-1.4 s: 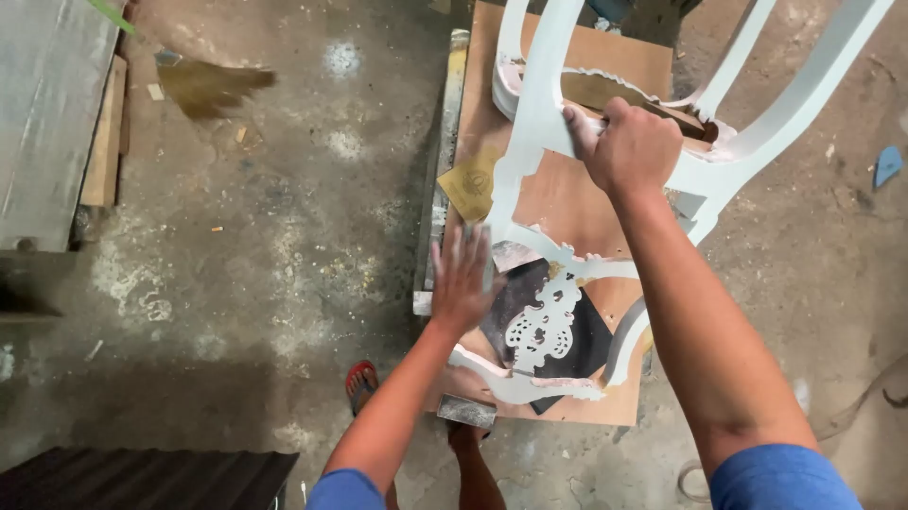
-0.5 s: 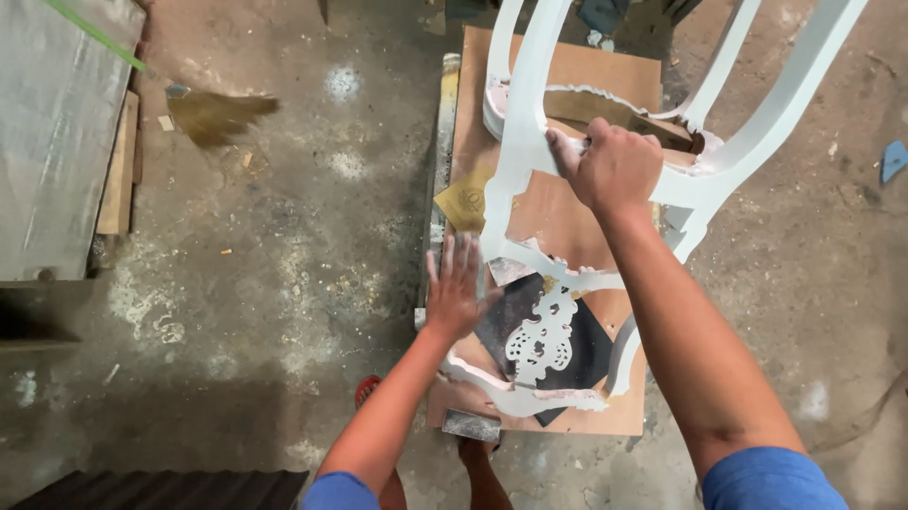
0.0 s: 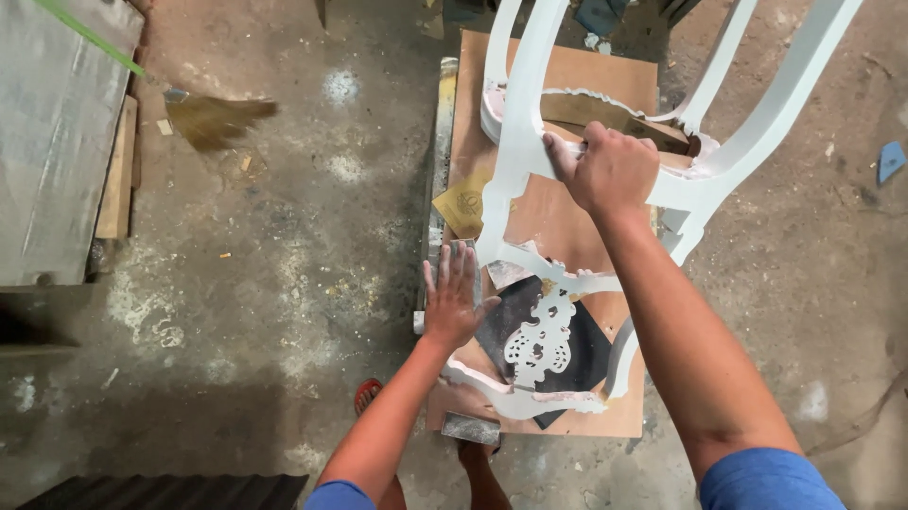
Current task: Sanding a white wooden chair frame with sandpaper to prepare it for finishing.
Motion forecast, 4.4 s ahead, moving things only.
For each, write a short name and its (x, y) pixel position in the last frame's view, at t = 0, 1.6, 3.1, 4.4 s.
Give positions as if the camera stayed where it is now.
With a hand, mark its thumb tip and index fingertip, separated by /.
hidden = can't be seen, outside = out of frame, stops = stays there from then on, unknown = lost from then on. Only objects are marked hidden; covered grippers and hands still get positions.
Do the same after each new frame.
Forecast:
grey sandpaper piece: (460, 266) (464, 276) (480, 201) (467, 239)
left hand: (502, 302)/(473, 253) (494, 316)/(477, 271) (539, 254)/(492, 189) (528, 285)/(487, 215)
right hand: (548, 144)/(590, 154) (607, 140)/(627, 155) (586, 148)/(607, 154) (584, 133)/(611, 154)

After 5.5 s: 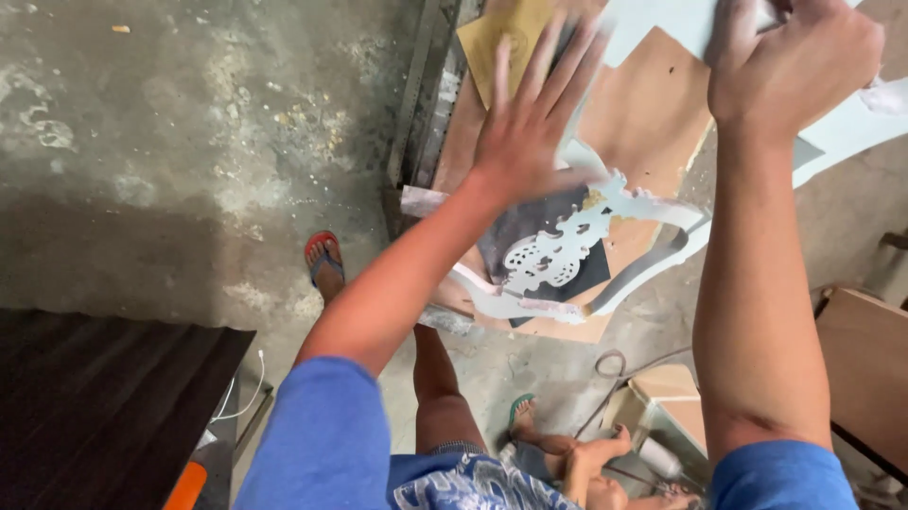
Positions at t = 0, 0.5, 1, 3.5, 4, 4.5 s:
grey sandpaper piece: (567, 57) (511, 134) (571, 56) (512, 161) (508, 160) (552, 118)
left hand: (621, 187)/(603, 46) (562, 230)/(539, 126) (635, 173)/(610, 46) (512, 198)/(524, 165) (524, 196)/(532, 157) (573, 217)/(568, 125)

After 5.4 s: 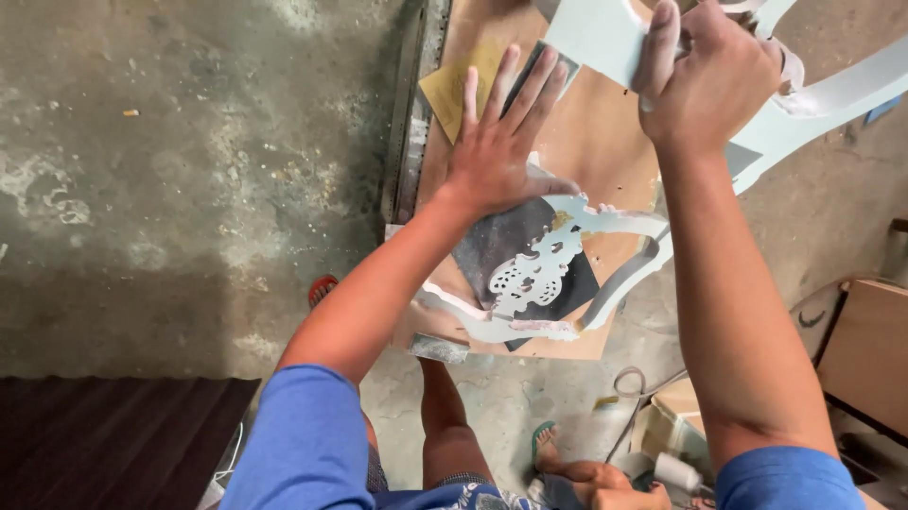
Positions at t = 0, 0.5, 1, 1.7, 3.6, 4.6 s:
grey sandpaper piece: (542, 76) (574, 35) (551, 72) (548, 38) hidden (553, 4)
left hand: (591, 188)/(569, 58) (641, 131)/(608, 8) (604, 187)/(573, 60) (622, 148)/(588, 28) (678, 30)/outside (620, 118)/outside
right hand: outside/(686, 65) (664, 17)/(676, 60) unknown

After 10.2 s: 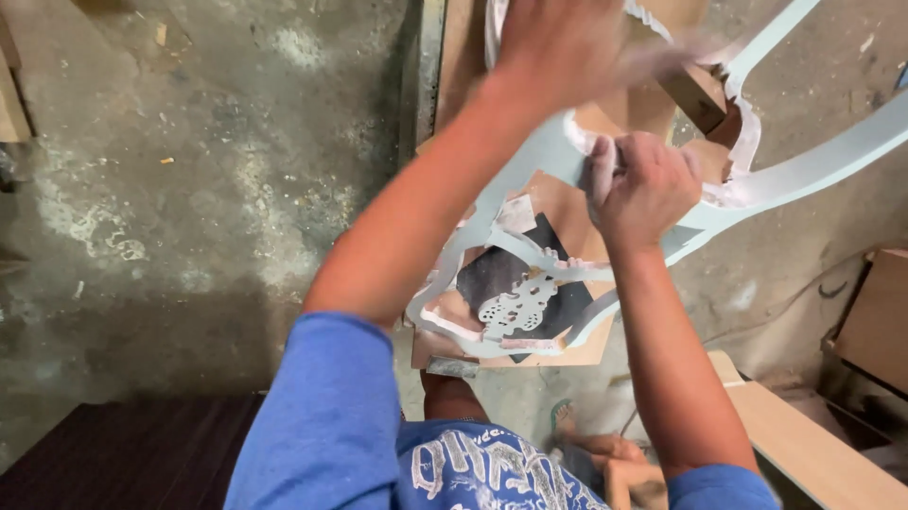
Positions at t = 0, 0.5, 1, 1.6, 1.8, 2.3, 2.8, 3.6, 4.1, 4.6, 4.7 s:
grey sandpaper piece: hidden hidden outside (592, 189) (514, 230) (461, 23) (426, 171) (231, 311) (634, 86) outside outside
right hand: (614, 138)/(615, 160) (659, 156)/(648, 171) (645, 146)/(635, 173) (623, 155)/(631, 162) (618, 143)/(637, 167) (629, 129)/(651, 131) (405, 199)/(429, 197) (221, 292)/(217, 313) (604, 17)/(652, 91) outside outside

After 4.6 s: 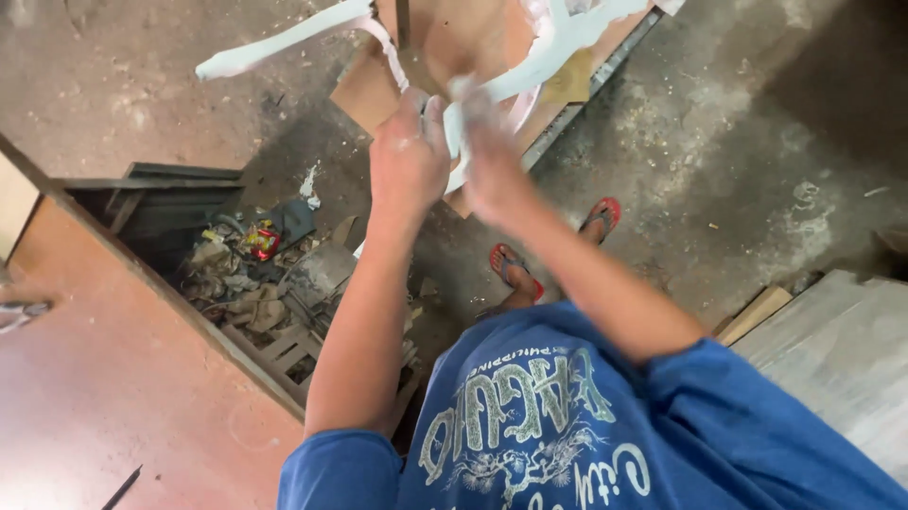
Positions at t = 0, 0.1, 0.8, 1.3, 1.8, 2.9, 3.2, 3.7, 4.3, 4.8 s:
grey sandpaper piece: (468, 96) (480, 102) (467, 100) (503, 72) (504, 60) (513, 91) (497, 111) (510, 89) (544, 62) (492, 85)
right hand: (485, 161)/(475, 86) (501, 149)/(486, 83) (477, 166)/(461, 96) (491, 135)/(474, 55) (512, 121)/(489, 44) (517, 151)/(511, 78) (507, 160)/(499, 90) (497, 129)/(506, 74) (532, 119)/(545, 49) (483, 156)/(481, 94)

